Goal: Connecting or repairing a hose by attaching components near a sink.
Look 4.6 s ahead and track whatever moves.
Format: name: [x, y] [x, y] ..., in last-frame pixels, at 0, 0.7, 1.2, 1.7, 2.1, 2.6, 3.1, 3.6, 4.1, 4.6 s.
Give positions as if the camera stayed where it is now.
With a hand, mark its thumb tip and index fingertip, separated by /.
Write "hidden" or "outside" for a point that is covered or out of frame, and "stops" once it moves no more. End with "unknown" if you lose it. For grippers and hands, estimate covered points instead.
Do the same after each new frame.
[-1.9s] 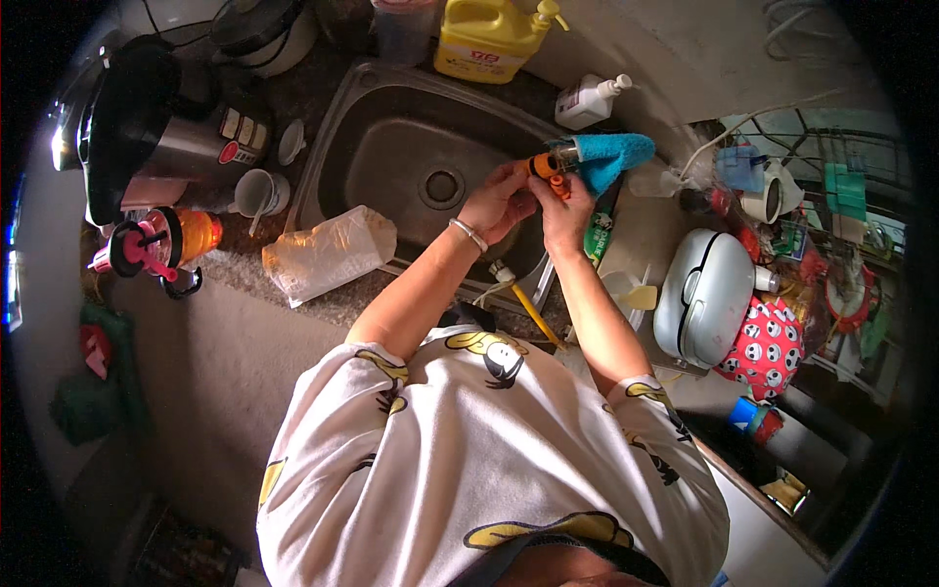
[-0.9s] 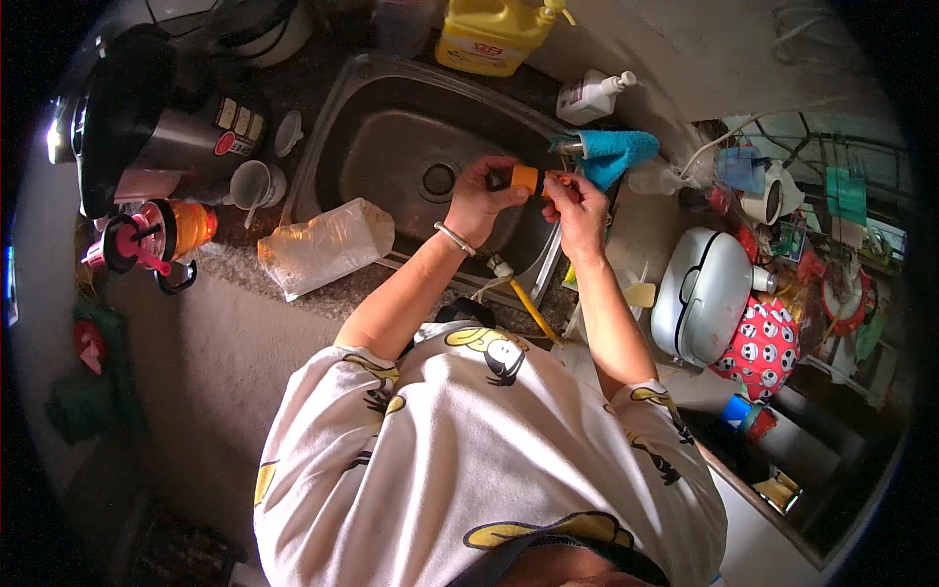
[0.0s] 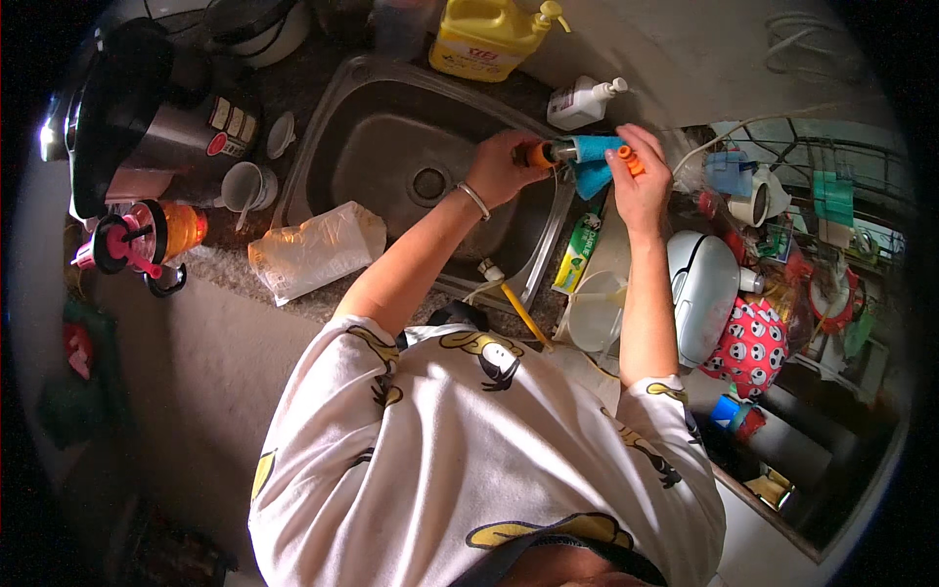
orange and black hose quick connector: [537, 154] [547, 163] [536, 154] [534, 152] [533, 151] [515, 239] [515, 288] [503, 296] stops
orange threaded tap adapter: [629, 158] [619, 158] [618, 159] [616, 159] [615, 160] [563, 259] [556, 320] [547, 326] [537, 325] [534, 320]
left hand: [548, 177]/[540, 149] [548, 191]/[548, 164] [545, 178]/[543, 148] [543, 174]/[543, 144] [538, 175]/[535, 145] [518, 263]/[511, 225] [484, 281]/[500, 253] [484, 277]/[509, 281] [484, 274]/[507, 280] [494, 280]/[514, 287]

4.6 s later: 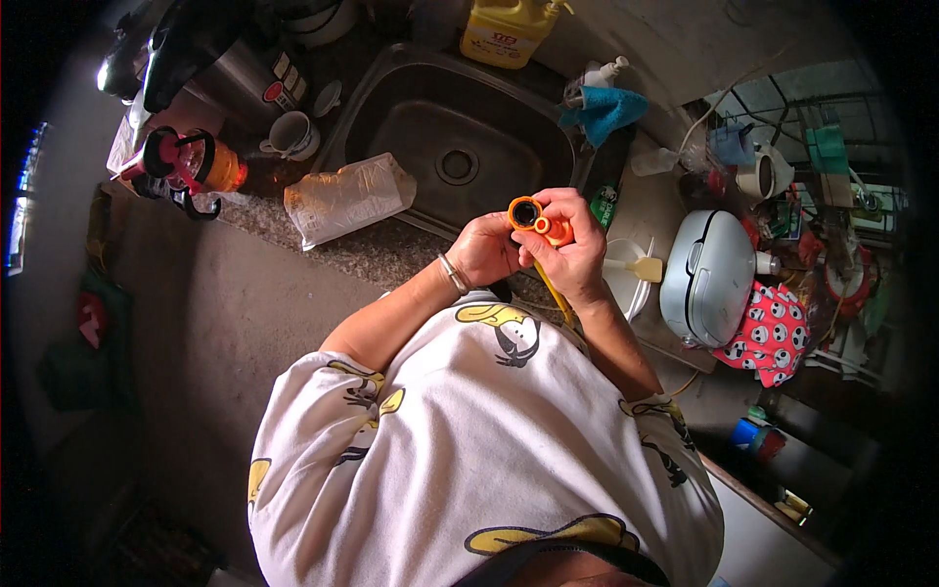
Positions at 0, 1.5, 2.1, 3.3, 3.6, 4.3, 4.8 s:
orange and black hose quick connector: [524, 213] [528, 216] [541, 204] stops
orange threaded tap adapter: [553, 229] [555, 230] [571, 218] [590, 195] [584, 198] [577, 201] [574, 213]
left hand: [515, 212]/[534, 219] [518, 199]/[538, 204] [515, 194]/[538, 202] [512, 194]/[534, 195] [512, 194]/[534, 195] [517, 201]/[523, 186] [539, 218]/[529, 186]
right hand: [518, 234]/[544, 216] [529, 232]/[538, 198] [542, 221]/[554, 192] [601, 199]/[584, 177] [586, 217]/[587, 184] [580, 221]/[581, 184] [571, 229]/[575, 198]

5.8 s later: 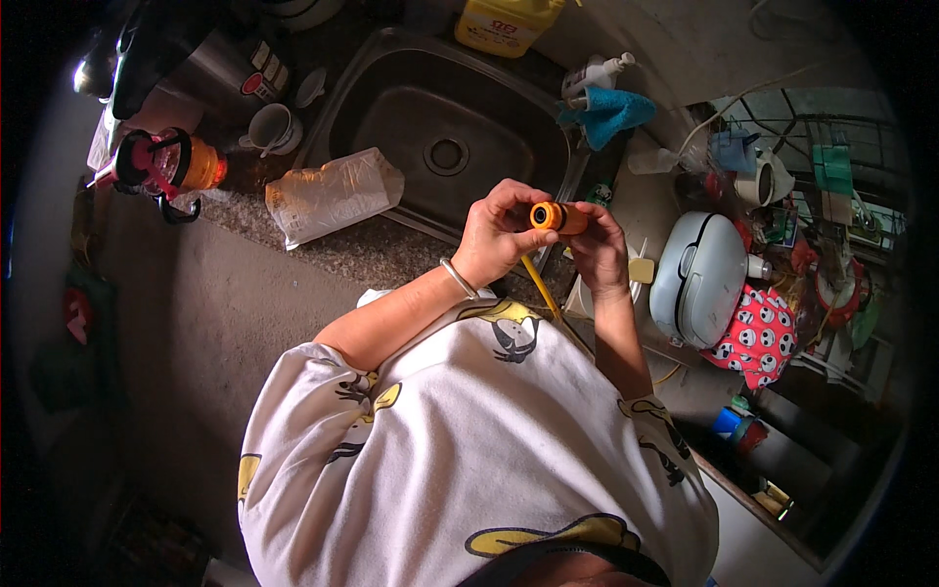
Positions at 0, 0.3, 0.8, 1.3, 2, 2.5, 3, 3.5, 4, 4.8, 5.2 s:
orange and black hose quick connector: [547, 216] [547, 208] [538, 210] [537, 212] [521, 213] [529, 195] [525, 194] [524, 192] [525, 188] [519, 179] [516, 168]
orange threaded tap adapter: [574, 220] [582, 218] [568, 213] [567, 216] [542, 211] [563, 195] [556, 197] [555, 197] [557, 188] [549, 186] [546, 180]
left hand: [555, 239]/[549, 205] [545, 223]/[539, 197] [514, 199]/[529, 219] [518, 204]/[533, 210] [509, 207]/[529, 213] [508, 201]/[515, 186] [507, 198]/[510, 182] [504, 196]/[509, 178] [506, 196]/[508, 177] [504, 181]/[507, 170] [518, 171]/[521, 166]
right hand: [575, 238]/[583, 209] [582, 237]/[591, 205] [571, 231]/[578, 200] [565, 234]/[574, 201] [534, 224]/[545, 193] [557, 216]/[570, 187] [551, 210]/[562, 190] [552, 203]/[561, 181] [547, 205]/[549, 190] [541, 203]/[547, 178] [550, 184]/[548, 177]

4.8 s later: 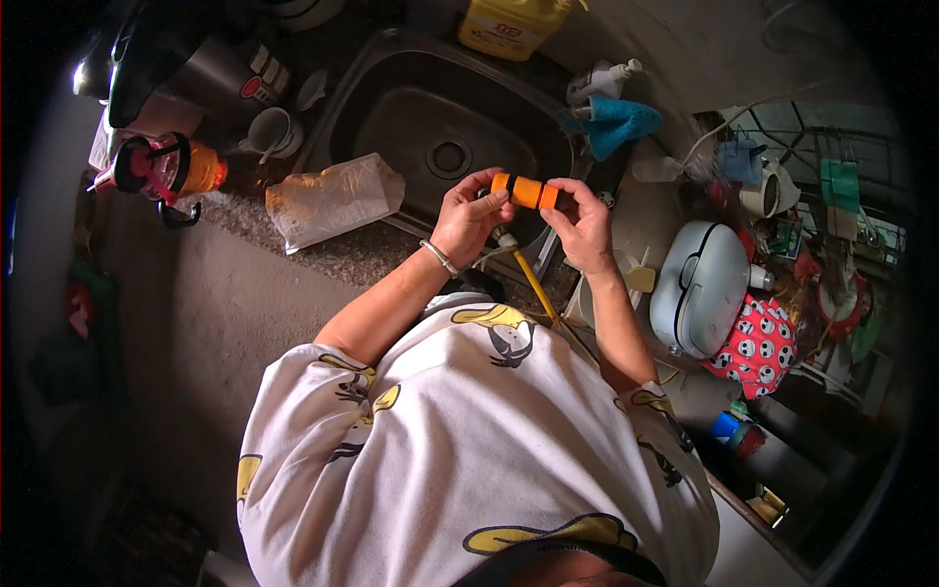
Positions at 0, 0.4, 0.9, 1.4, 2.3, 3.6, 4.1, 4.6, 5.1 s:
orange and black hose quick connector: [519, 189] [517, 179] [514, 170] [515, 165] [515, 168] [488, 180] [506, 153] [540, 130] [545, 129]
orange threaded tap adapter: [550, 197] [547, 191] [543, 182] [545, 178] [559, 175] [521, 191] [512, 139] [556, 126] [561, 124]
left hand: [505, 192]/[508, 179] [519, 182]/[522, 176] [511, 175]/[520, 168] [507, 165]/[517, 160] [488, 150]/[521, 162] [485, 174]/[503, 168] [497, 130]/[514, 141] [532, 117]/[542, 123] [539, 118]/[549, 124]
right hand: [541, 215]/[548, 189] [551, 195]/[550, 187] [553, 179]/[548, 179] [543, 189]/[550, 171] [561, 191]/[573, 164] [521, 209]/[529, 180] [603, 131]/[611, 110] [590, 121]/[594, 101] [589, 120]/[593, 102]

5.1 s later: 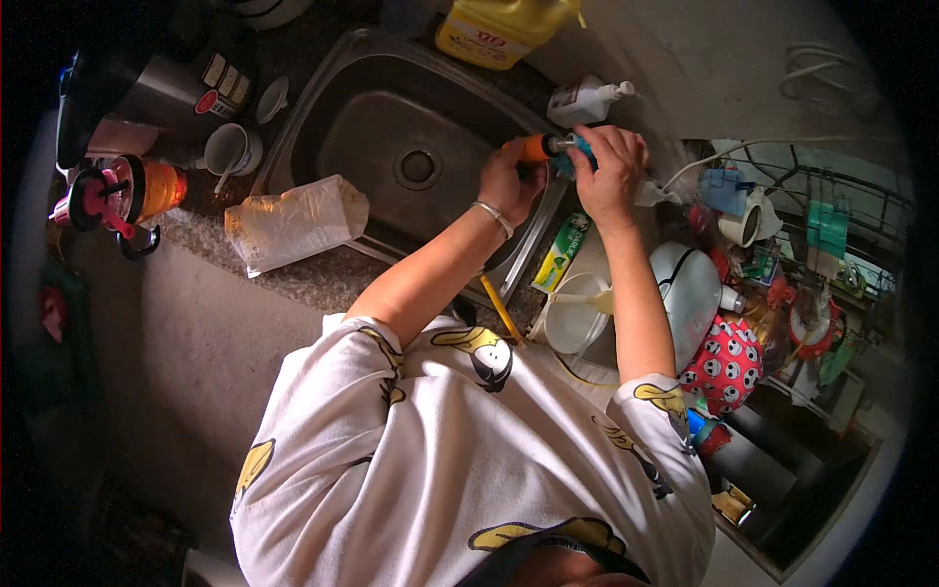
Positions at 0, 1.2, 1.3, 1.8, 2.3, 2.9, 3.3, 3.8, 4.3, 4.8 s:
orange and black hose quick connector: [522, 151] [488, 185] [489, 219] [492, 281] [505, 288] [518, 279] [500, 201] [527, 143] hidden hidden
orange threaded tap adapter: [540, 147] [496, 177] [500, 208] [498, 263] [515, 267] [517, 251] [508, 193] [542, 144] stops
left hand: [516, 139]/[527, 145] [471, 167]/[493, 175] [471, 192]/[493, 206] [477, 245]/[501, 267] [481, 262]/[520, 275] [487, 246]/[530, 257] [524, 205]/[517, 198] [547, 169]/[544, 138] [554, 169]/[555, 146] [553, 155]/[551, 137]
right hand: [572, 149]/[578, 131] [533, 191]/[560, 146] [503, 229]/[531, 178] [487, 290]/[513, 253] [506, 291]/[531, 260] [508, 274]/[533, 252] [547, 218]/[560, 193] [576, 147]/[590, 136] stops

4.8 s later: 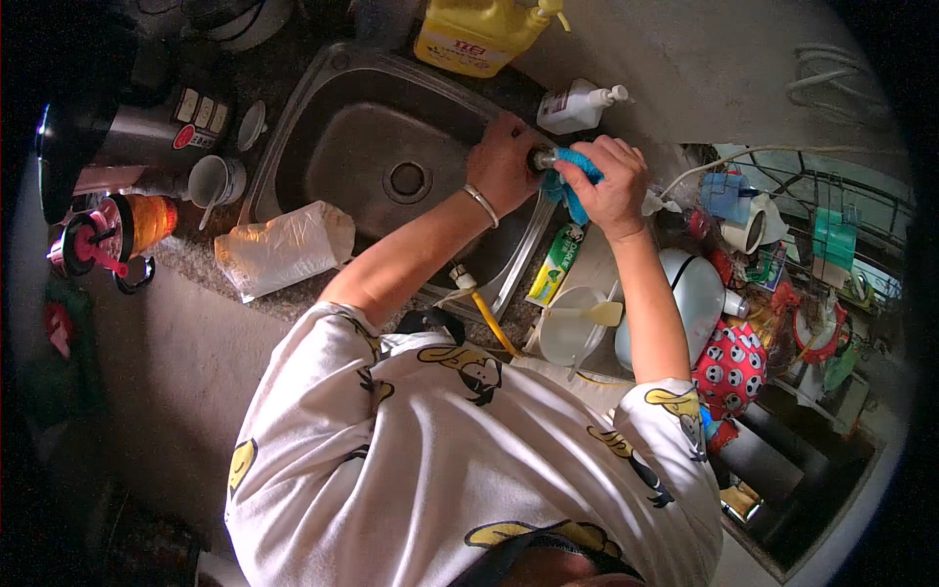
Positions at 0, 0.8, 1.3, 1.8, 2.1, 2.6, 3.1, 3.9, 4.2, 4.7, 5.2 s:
yellow hose with white fitting: [487, 316] [487, 316] [487, 316] [487, 316] [487, 316] [487, 316] [487, 316] [487, 316] [487, 316] [486, 286] [487, 293]
left hand: [540, 169]/[538, 150] [527, 181]/[525, 150] [526, 195]/[535, 161] [529, 169]/[526, 151] [522, 181]/[521, 154] [524, 183]/[526, 155] [533, 198]/[548, 174] [536, 173]/[534, 148] [424, 186]/[426, 170] [373, 298]/[382, 287] [401, 294]/[393, 260]
right hand: [557, 167]/[575, 155] [548, 167]/[568, 154] [548, 171]/[568, 159] [549, 164]/[568, 154] [550, 167]/[570, 155] [552, 166]/[571, 156] [556, 166]/[572, 154] [549, 167]/[570, 156] [566, 194]/[592, 168] [475, 302]/[489, 291] [485, 303]/[493, 299]

